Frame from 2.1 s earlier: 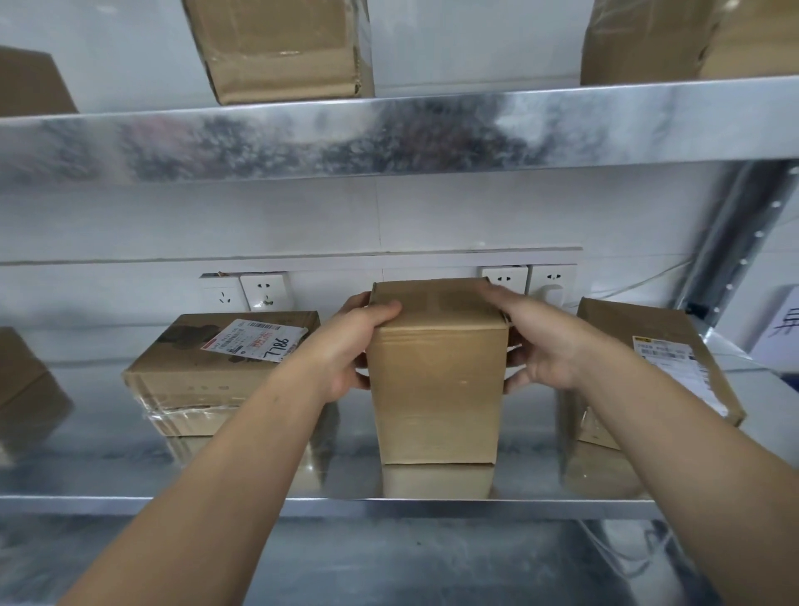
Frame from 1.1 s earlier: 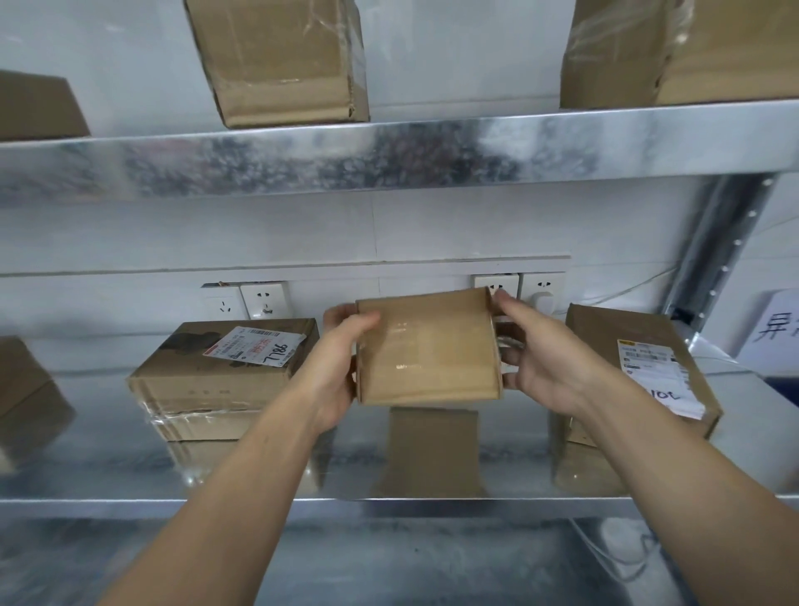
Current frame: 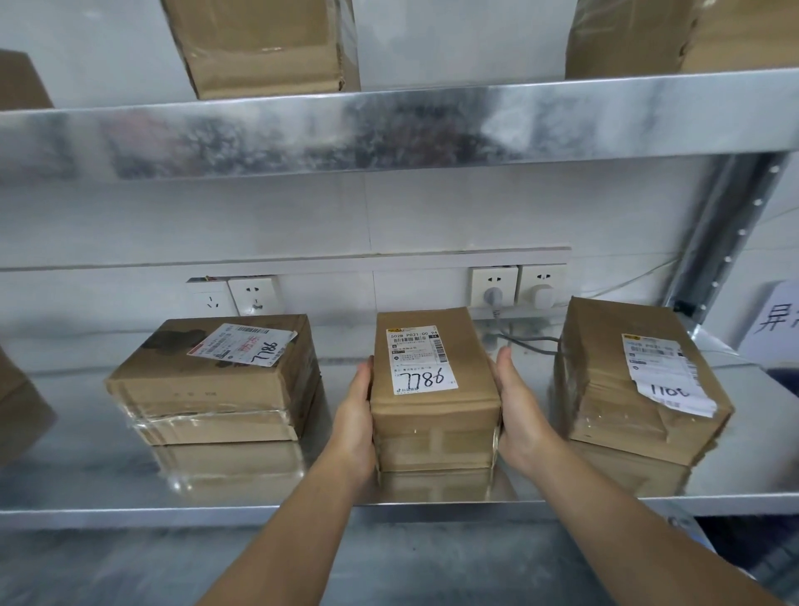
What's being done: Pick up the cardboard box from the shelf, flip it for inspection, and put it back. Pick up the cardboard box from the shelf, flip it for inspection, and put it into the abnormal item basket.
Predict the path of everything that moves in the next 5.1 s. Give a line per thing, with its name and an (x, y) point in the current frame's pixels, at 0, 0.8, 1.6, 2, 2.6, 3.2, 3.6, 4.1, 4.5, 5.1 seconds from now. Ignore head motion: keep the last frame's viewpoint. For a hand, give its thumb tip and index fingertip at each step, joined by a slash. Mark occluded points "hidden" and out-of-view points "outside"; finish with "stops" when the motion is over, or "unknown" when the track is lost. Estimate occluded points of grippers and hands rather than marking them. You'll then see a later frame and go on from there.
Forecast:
taped cardboard box marked 7786: (433, 387) (429, 378) (414, 377) stops
creased cardboard box with peeling label: (639, 380) (639, 380) (639, 380) (663, 379) (618, 377) (628, 339) (643, 362) (640, 373) (642, 331) (655, 374)
left hand: (370, 358)/(416, 366) (373, 351)/(410, 367) (520, 275)/(520, 269) (596, 345)/(615, 361) (561, 364)/(568, 356) (559, 328)/(563, 330) (567, 325)/(595, 343) (566, 338)/(591, 352) (545, 324)/(573, 331) (560, 322)/(577, 330)
right hand: (501, 346)/(458, 353) (483, 338)/(447, 356) (680, 242)/(649, 248) (709, 345)/(669, 371) (655, 352)/(624, 377) (688, 333)/(661, 340) (708, 323)/(657, 341) (706, 334)/(648, 351) (713, 320)/(680, 323) (715, 314)/(656, 335)

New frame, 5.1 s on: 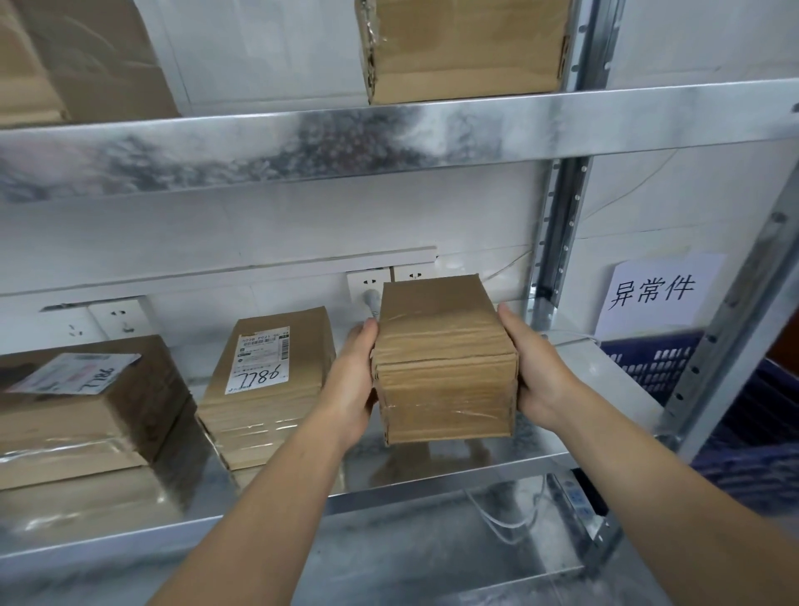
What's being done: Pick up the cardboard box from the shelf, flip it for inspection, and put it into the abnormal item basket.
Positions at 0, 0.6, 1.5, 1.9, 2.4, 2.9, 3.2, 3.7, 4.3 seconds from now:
creased cardboard box with peeling label: (444, 360) (434, 344) (435, 347) (443, 331) (437, 346) (427, 322) (429, 355) (436, 362) (429, 355)
left hand: (374, 320)/(398, 326) (366, 326)/(385, 322) (387, 312)/(418, 327) (383, 321)/(398, 316) (394, 320)/(404, 313) (367, 344)/(382, 316) (381, 349)/(389, 321) (386, 357)/(396, 322) (376, 337)/(382, 322)
right hand: (497, 302)/(463, 324) (496, 345)/(487, 322) (476, 313)/(456, 333) (477, 333)/(455, 323) (464, 311)/(456, 319) (470, 308)/(452, 300) (473, 307)/(448, 305) (479, 311)/(446, 320) (486, 355)/(472, 333)

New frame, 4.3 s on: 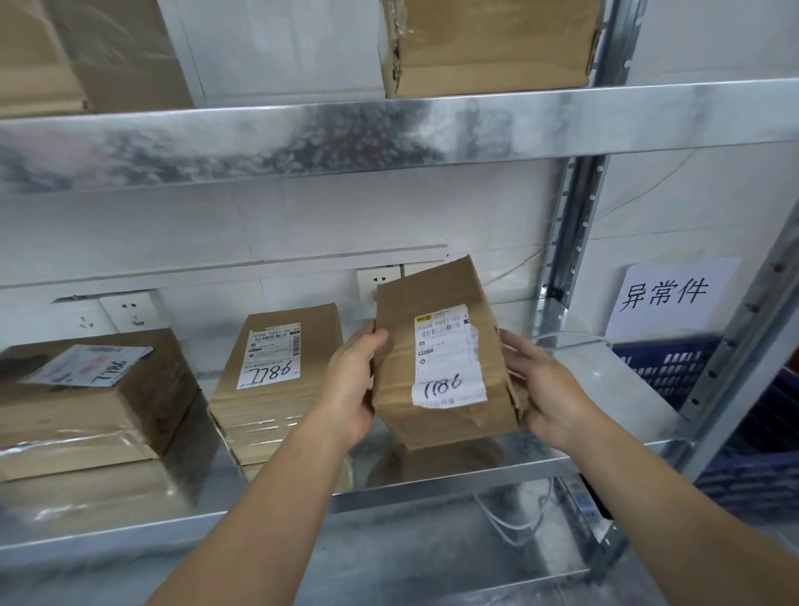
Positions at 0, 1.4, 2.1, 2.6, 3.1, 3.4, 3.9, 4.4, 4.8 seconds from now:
creased cardboard box with peeling label: (443, 354) (453, 354) (455, 367) (457, 354) (458, 351) (457, 359) (464, 378) (462, 363) (466, 381)
left hand: (389, 334)/(395, 320) (411, 358)/(399, 320) (416, 316)/(406, 318) (386, 287)/(402, 315) (379, 338)/(394, 348) (387, 332)/(389, 340) (405, 334)/(402, 338) (401, 331)/(396, 328) (401, 327)/(391, 334)
right hand: (499, 355)/(486, 333) (511, 295)/(493, 316) (474, 307)/(473, 319) (504, 298)/(496, 313) (536, 336)/(519, 328) (537, 352)/(513, 343) (496, 337)/(496, 353) (491, 327)/(501, 332) (521, 316)/(510, 335)

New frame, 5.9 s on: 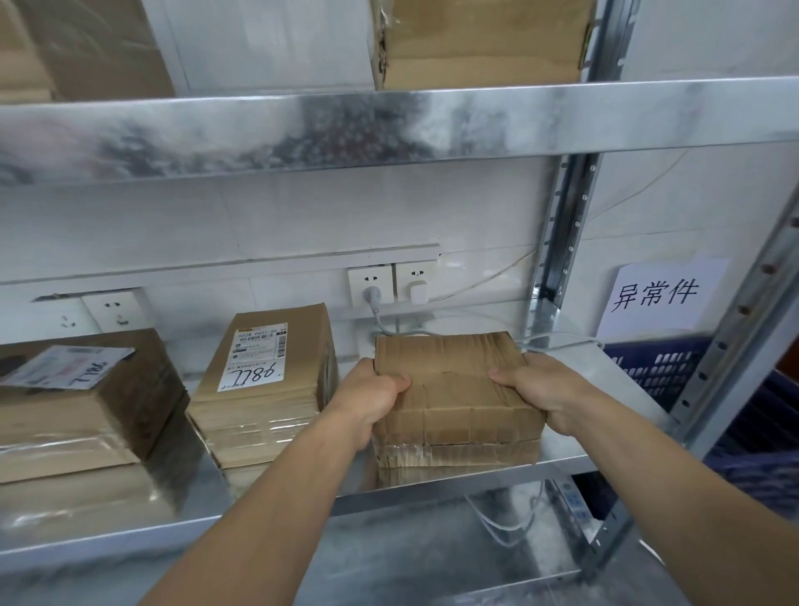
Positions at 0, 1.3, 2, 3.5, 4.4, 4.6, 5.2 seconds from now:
creased cardboard box with peeling label: (456, 400) (446, 390) (447, 363) (448, 389) (464, 415) (476, 404) (610, 376)
left hand: (410, 377)/(401, 368) (390, 356)/(388, 355) (384, 315)/(366, 327) (370, 367)/(392, 371) (389, 370)/(404, 387) (417, 368)/(427, 357) (529, 305)/(563, 347)
right hand: (482, 372)/(488, 375) (483, 349)/(485, 364) (522, 305)/(508, 331) (509, 349)/(493, 350) (562, 359)/(539, 385) (532, 370)/(509, 375) (720, 352)/(654, 366)

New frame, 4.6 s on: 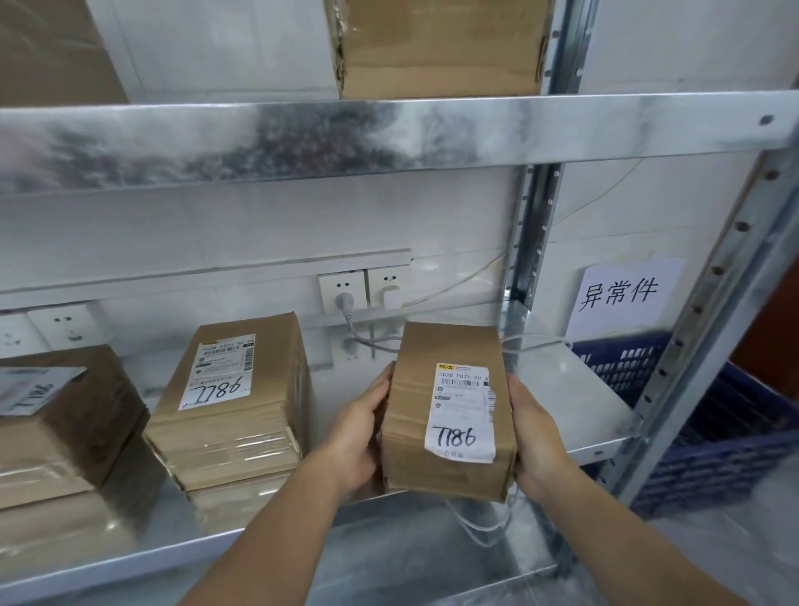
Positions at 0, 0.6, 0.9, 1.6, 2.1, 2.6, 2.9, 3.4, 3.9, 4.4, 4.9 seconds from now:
creased cardboard box with peeling label: (449, 410) (575, 380) outside outside outside outside outside outside (734, 309) (698, 359) (681, 384)
left hand: (389, 377)/(400, 365) (496, 313)/(531, 352) (746, 206)/(750, 280) outside outside outside outside (790, 163)/(763, 176) (699, 302)/(693, 296) (664, 351)/(659, 345) (653, 377)/(643, 374)
right hand: (503, 374)/(481, 380) (675, 354)/(615, 369) outside unknown

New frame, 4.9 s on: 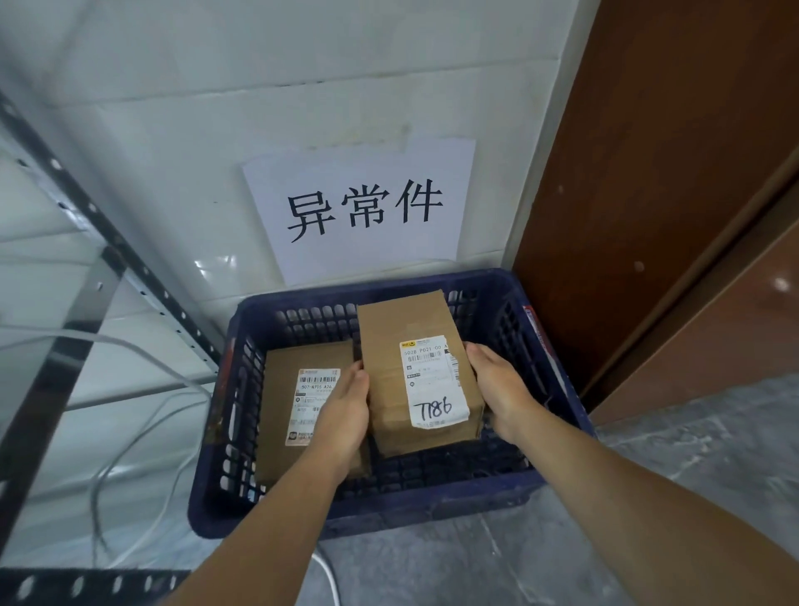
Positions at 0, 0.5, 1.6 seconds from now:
creased cardboard box with peeling label: (418, 372) (417, 389) (401, 384)
left hand: (358, 367)/(366, 354) (391, 373)/(386, 386) (390, 376)/(388, 386)
right hand: (468, 345)/(449, 348) (452, 368)/(451, 383) (433, 378)/(440, 381)

